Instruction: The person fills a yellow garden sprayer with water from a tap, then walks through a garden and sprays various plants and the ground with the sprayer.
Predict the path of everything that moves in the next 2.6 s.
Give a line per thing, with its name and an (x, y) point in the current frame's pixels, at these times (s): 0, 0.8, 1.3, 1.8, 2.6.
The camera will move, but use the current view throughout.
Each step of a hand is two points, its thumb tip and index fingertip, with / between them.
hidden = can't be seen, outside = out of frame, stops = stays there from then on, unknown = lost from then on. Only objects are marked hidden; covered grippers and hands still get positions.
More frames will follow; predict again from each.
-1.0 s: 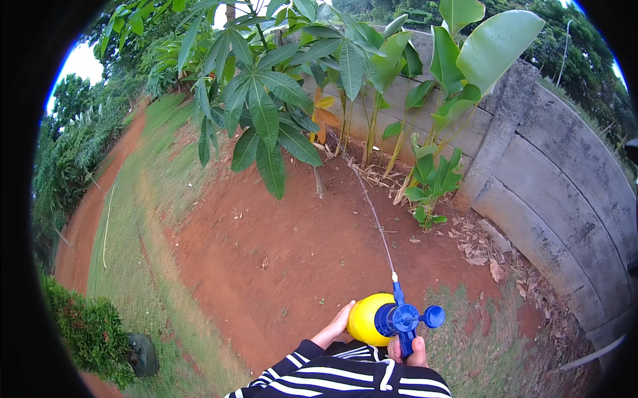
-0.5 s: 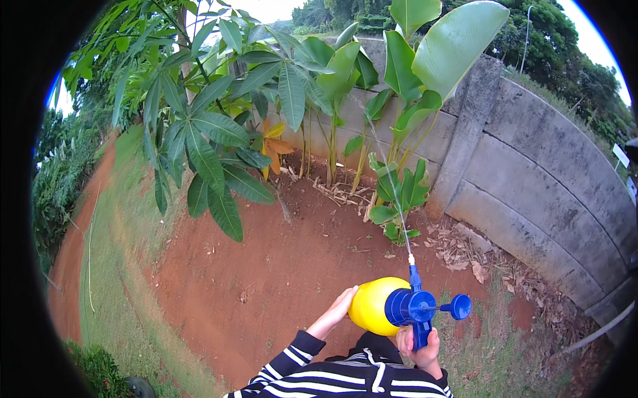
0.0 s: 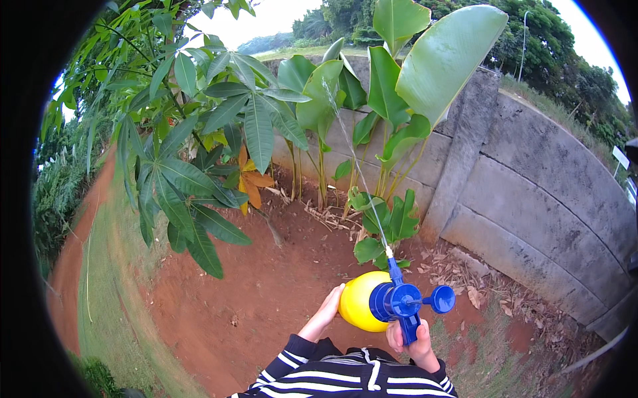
yellow and blue garden sprayer: (381, 301) (380, 272) (369, 288) (364, 303) (365, 310)
left hand: (342, 286)/(351, 289) (343, 265)/(352, 271) (347, 292)/(359, 301) (345, 310)/(357, 319) (345, 317)/(356, 327)
right hand: (427, 330)/(399, 343) (423, 283)/(399, 304) (397, 276)/(381, 300) (387, 285)/(372, 307) (388, 292)/(374, 313)

